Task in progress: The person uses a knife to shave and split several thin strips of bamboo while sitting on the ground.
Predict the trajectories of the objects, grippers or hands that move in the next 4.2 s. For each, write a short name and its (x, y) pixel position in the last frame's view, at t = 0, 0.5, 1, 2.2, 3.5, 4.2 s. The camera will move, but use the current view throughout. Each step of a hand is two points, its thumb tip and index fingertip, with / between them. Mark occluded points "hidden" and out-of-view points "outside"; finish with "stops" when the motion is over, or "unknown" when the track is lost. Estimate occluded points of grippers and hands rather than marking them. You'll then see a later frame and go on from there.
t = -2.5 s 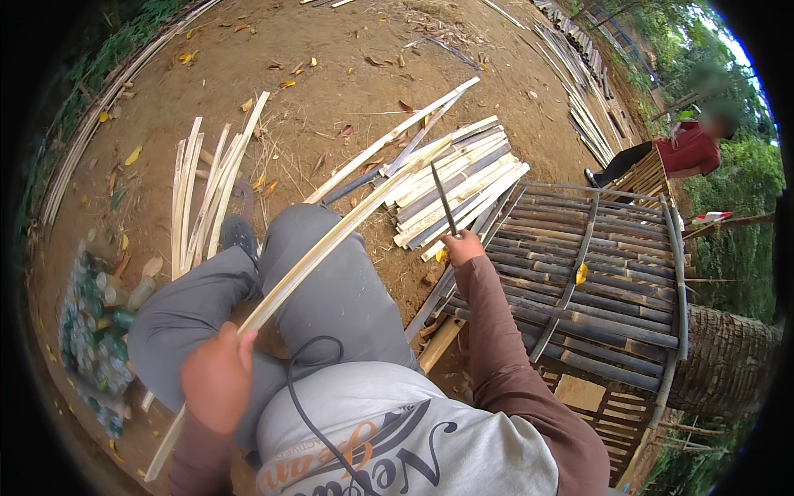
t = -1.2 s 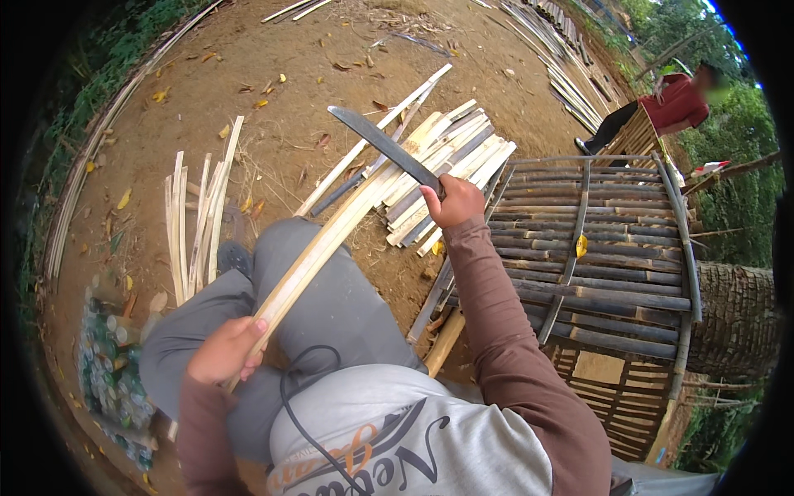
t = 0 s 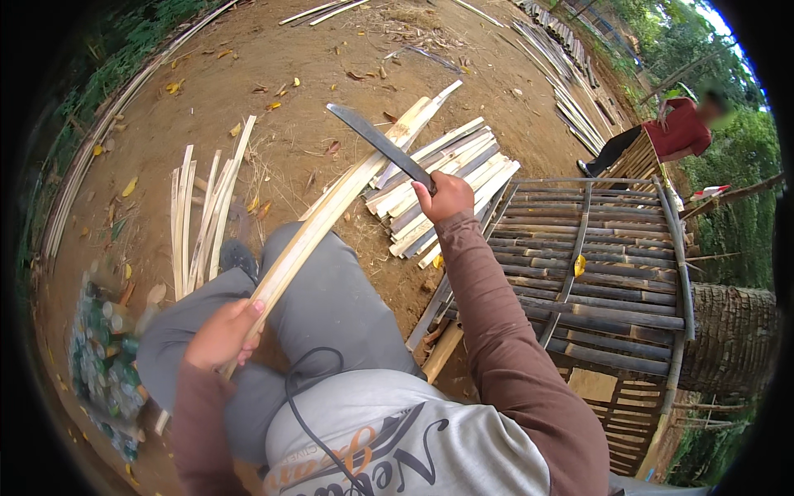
long machete knife: (387, 148) (359, 187) (446, 136) (511, 115) (444, 156) (376, 229)
bamboo strip with dark back: (310, 238) (313, 257) (320, 261) (323, 274) (324, 273) (323, 281)
left hand: (259, 303)/(258, 329) (262, 320)/(260, 345) (267, 321)/(264, 346) (278, 323)/(275, 349) (281, 321)/(275, 348) (269, 339)/(264, 366)
right hand: (408, 185)/(429, 190) (411, 209)/(429, 214) (449, 179)/(456, 194) (512, 150)/(501, 177) (467, 188)/(480, 206) (421, 254)/(446, 256)

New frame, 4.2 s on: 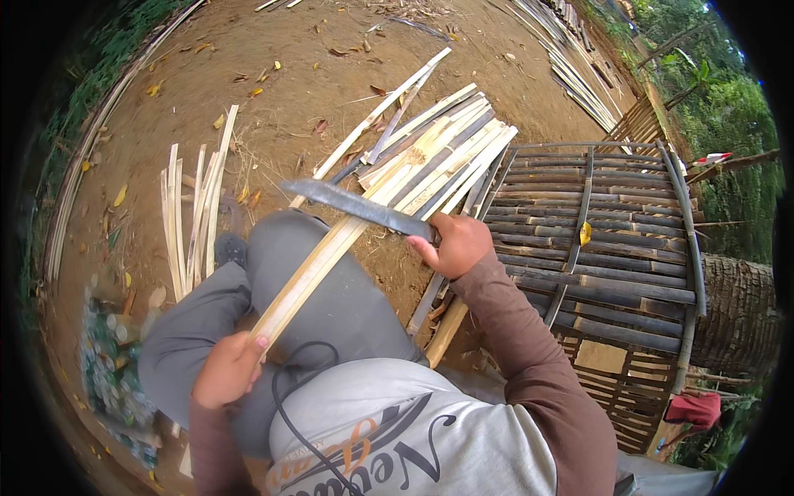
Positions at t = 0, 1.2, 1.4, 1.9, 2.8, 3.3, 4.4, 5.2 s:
long machete knife: (366, 210) (401, 140) (377, 162) (392, 146) (416, 129) (428, 135) (400, 158) (427, 141)
right hand: (415, 233)/(443, 233) (426, 181)/(448, 192) (421, 187)/(446, 196) (423, 185)/(447, 197) (443, 172)/(457, 192) (449, 170)/(465, 190) (450, 175)/(467, 183) (455, 177)/(471, 188)

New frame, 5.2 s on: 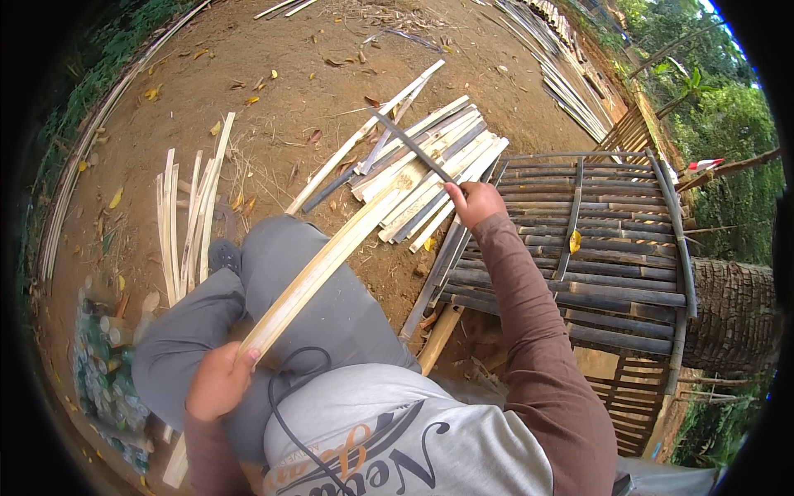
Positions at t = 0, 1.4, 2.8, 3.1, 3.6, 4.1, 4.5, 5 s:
long machete knife: (417, 150) (457, 118) (384, 176) (406, 165) (391, 188) (430, 225) (415, 224) (419, 224)
bamboo strip with dark back: (308, 280) (307, 292) (321, 278) (320, 280) (319, 280) (301, 301) (177, 223) (69, 264)
left hand: (254, 350)/(250, 373) (225, 384)/(224, 396) (312, 293)/(320, 257) (314, 292)/(322, 256) (309, 293)/(318, 257) (275, 352)/(263, 308) (172, 340)/(172, 324) (104, 346)/(104, 322)
right hand: (444, 185)/(461, 197) (456, 169)/(458, 166) (397, 234)/(417, 247) (411, 216)/(431, 233) (415, 228)/(430, 244) (442, 240)/(431, 268) (433, 272)/(439, 280) (433, 263)/(434, 283)

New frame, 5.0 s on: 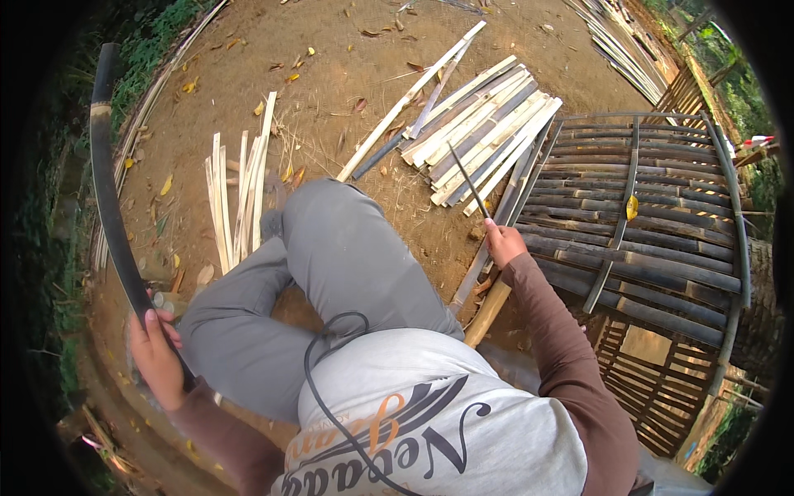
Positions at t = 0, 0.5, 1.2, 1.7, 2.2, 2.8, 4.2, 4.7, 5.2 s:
long machete knife: (470, 186) (418, 255) (354, 225) (399, 174) (428, 140) (513, 114) (461, 261) (460, 178) (452, 153)
bamboo strip with dark back: (117, 242) (216, 186) (348, 214) (349, 236) (351, 236) (352, 238) (233, 222) stops
left hand: (150, 309)/(152, 289) (206, 289)/(221, 278) (312, 282)/(309, 274) (326, 283)/(320, 273) (326, 283)/(319, 272) (327, 283)/(322, 271) (190, 264)/(175, 254) (201, 274)/(203, 269) (209, 284)/(212, 282)
right hand: (484, 226)/(486, 248) (457, 272)/(469, 271) (418, 255)/(453, 242) (446, 200)/(477, 211) (462, 176)/(486, 195) (525, 147)/(536, 172) (466, 276)/(474, 296) (448, 210)/(458, 212) (435, 182)/(448, 186)

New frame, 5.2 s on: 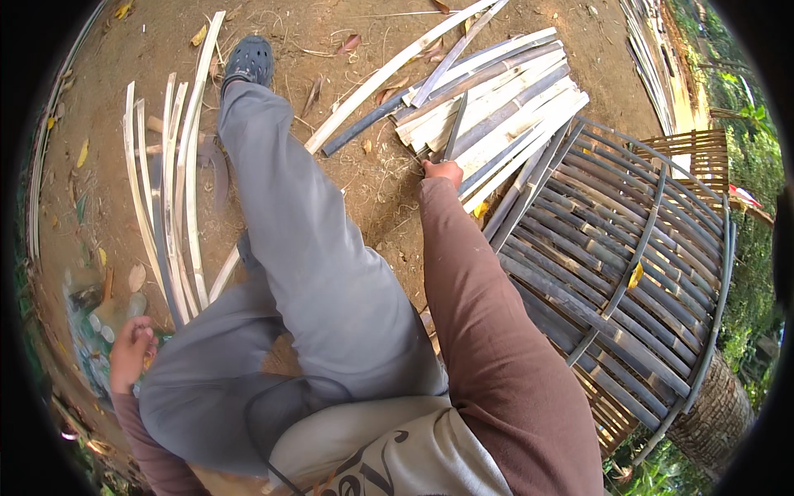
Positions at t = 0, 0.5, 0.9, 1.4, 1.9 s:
long machete knife: (454, 130) (465, 180) (502, 213) (499, 317) (503, 228)
pale bamboo strip: (511, 134) (512, 145) (537, 160) (508, 256) (295, 292)
left hand: (146, 331)/(148, 323) (142, 315)/(141, 303) (151, 348)/(145, 321) (421, 341)/(417, 316) (154, 390)/(164, 348)
right hand: (425, 163)/(439, 169) (456, 184)/(459, 183) (475, 221)/(481, 220) (425, 359)/(420, 344) (479, 271)/(478, 273)

